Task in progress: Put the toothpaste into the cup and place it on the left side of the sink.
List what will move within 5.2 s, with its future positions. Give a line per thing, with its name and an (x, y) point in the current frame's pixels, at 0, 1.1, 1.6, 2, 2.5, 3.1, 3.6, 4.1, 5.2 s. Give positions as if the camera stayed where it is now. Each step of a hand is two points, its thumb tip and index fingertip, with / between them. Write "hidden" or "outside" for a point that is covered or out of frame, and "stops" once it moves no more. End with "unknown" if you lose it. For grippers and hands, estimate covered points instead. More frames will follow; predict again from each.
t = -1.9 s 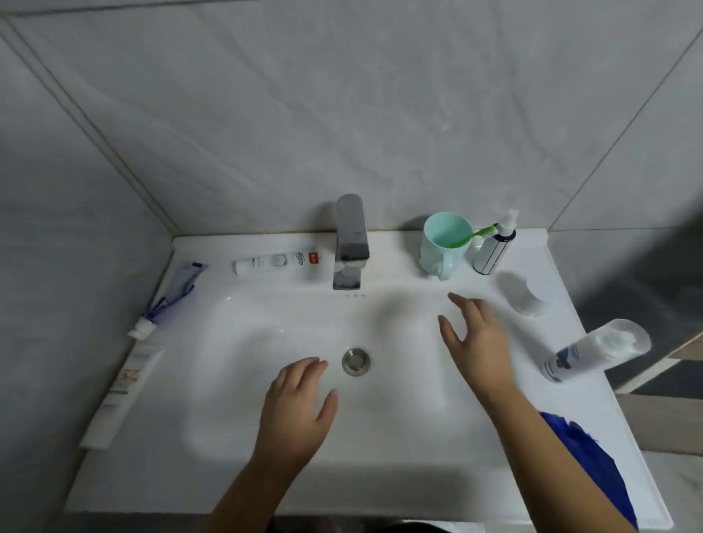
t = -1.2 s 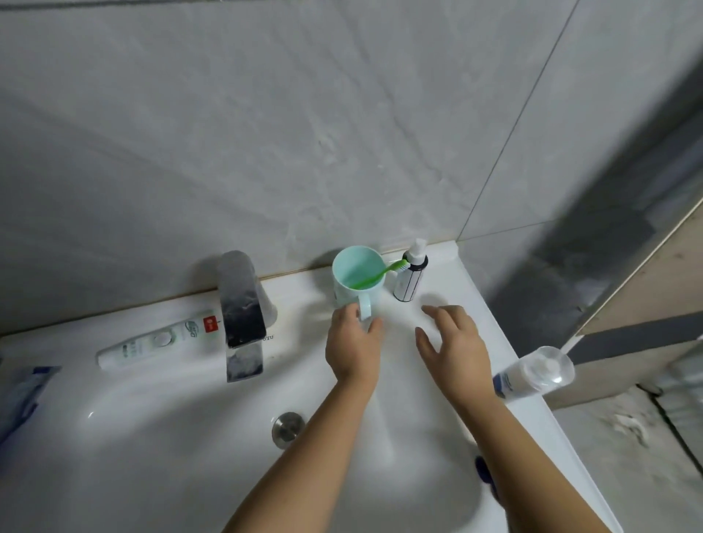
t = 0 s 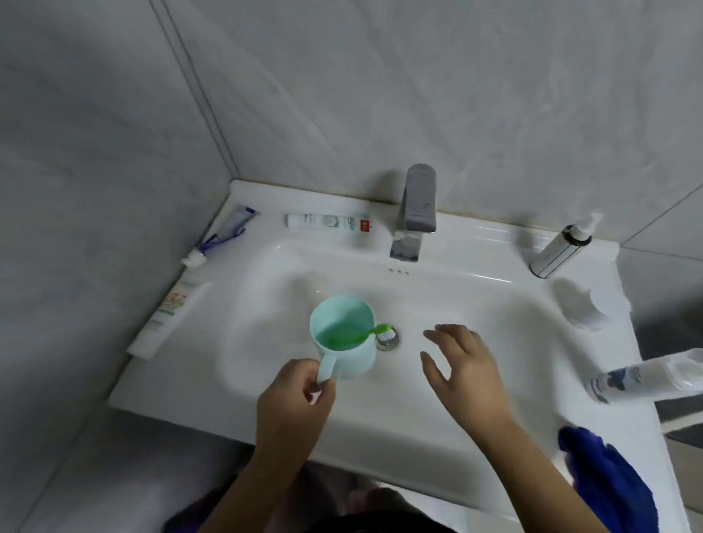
mint cup with green toothbrush: (344, 336) (148, 290) (161, 282) (218, 243) (261, 217) (230, 225) (221, 235) (258, 224) (285, 233)
blue toothpaste tube: (221, 236) (236, 236) (248, 225) (264, 154) (283, 188) (251, 206) (244, 210) (281, 188) (322, 203)
white toothpaste tube: (328, 222) (328, 222) (328, 222) (328, 222) (328, 222) (326, 218) (316, 225) (318, 104) (292, 204)
left hand: (331, 377)/(324, 379) (161, 327)/(155, 331) (169, 319)/(162, 322) (212, 279)/(208, 286) (248, 251)/(241, 251) (232, 252)/(227, 259) (223, 263)/(218, 266) (249, 249)/(243, 248) (270, 251)/(265, 252)
right hand: (427, 353)/(428, 336) (199, 251)/(196, 242) (225, 214)/(213, 209) (250, 122)/(237, 104) (284, 158)/(275, 145) (315, 224)/(320, 205) (318, 231)/(316, 220) (313, 108)/(324, 61) (312, 168)/(304, 144)

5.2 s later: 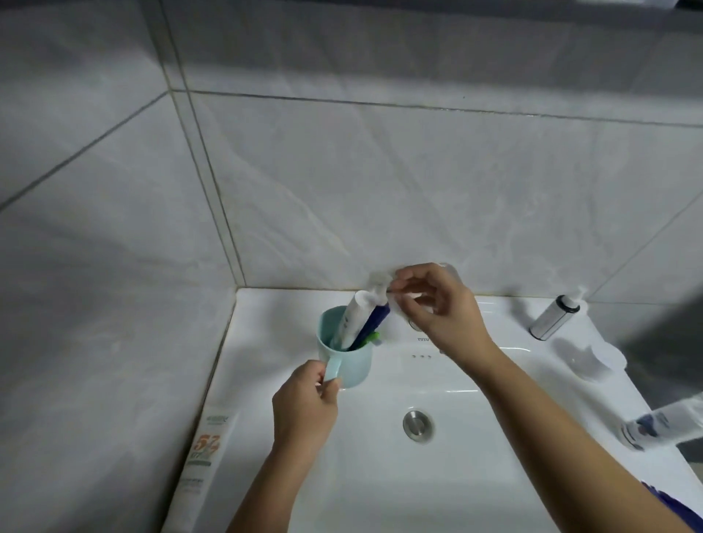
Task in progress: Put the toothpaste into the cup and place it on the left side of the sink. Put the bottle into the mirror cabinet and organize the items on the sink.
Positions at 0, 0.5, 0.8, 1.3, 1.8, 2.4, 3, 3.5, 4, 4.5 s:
mint cup with green toothbrush: (345, 349) (256, 317) (243, 314) stops
blue toothpaste tube: (375, 314) (277, 285) (263, 283) stops
white toothpaste tube: (354, 322) (262, 295) (246, 294) stops
white tube with orange 52 label: (200, 466) (200, 466) (203, 459) (208, 448) (215, 457) (254, 440) (324, 292) stops
left hand: (333, 371)/(327, 373) (255, 343)/(251, 344) (243, 338)/(239, 342) (223, 453)/(201, 445) (231, 473)/(201, 448) (259, 454)/(249, 444) (328, 310)/(320, 298) (331, 312)/(321, 303) (333, 319)/(317, 304) (365, 391)/(361, 374)
right hand: (397, 296)/(398, 281) (347, 322)/(347, 309) (342, 340)/(340, 327) (333, 396)/(330, 380) (314, 436)/(308, 420) (338, 420)/(332, 406) (374, 322)/(374, 309) (371, 338)/(369, 325) (381, 344)/(380, 330) (451, 436)/(450, 415)

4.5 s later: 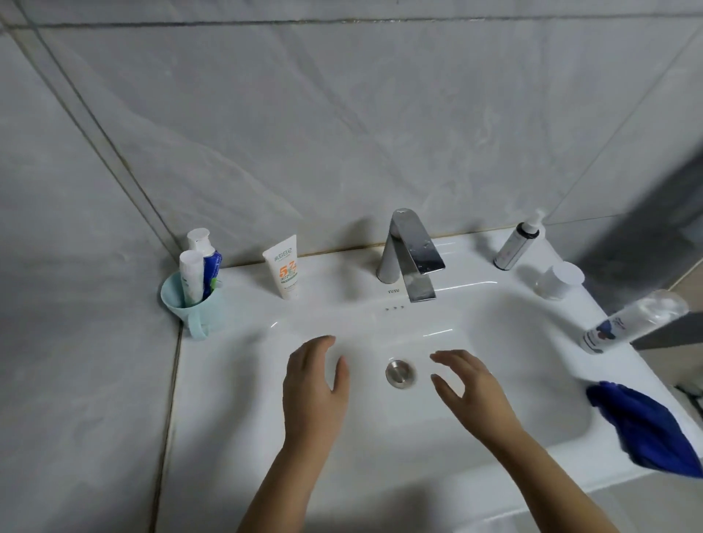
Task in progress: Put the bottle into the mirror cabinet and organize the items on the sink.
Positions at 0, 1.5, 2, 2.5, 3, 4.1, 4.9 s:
black and white spray bottle: (517, 243) (534, 194) outside outside outside outside outside
left hand: (340, 356)/(333, 339) (446, 246)/(415, 240) (243, 161)/(218, 158) outside unknown
right hand: (432, 380)/(429, 360) (533, 188)/(547, 165) outside unknown

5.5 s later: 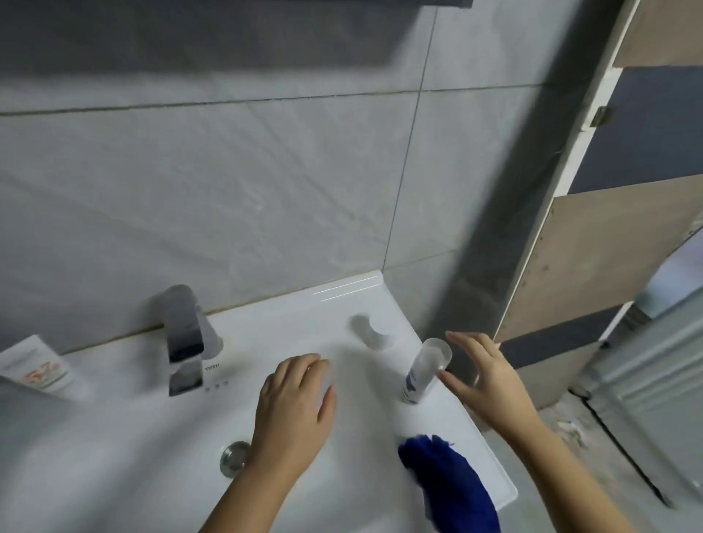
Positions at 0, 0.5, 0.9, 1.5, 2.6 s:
white pump bottle with clear cap: (425, 370) (391, 346) (292, 300) (281, 300) (281, 300)
small white round jar: (379, 330) (379, 330) hidden hidden (323, 305)
left hand: (329, 385)/(329, 370) (299, 370)/(292, 358) (226, 363)/(217, 354) (220, 365)/(208, 353) (255, 365)/(244, 356)
right hand: (435, 370)/(443, 332) (382, 339)/(384, 305) (284, 294)/(285, 266) (299, 301)/(301, 266) (318, 310)/(314, 285)

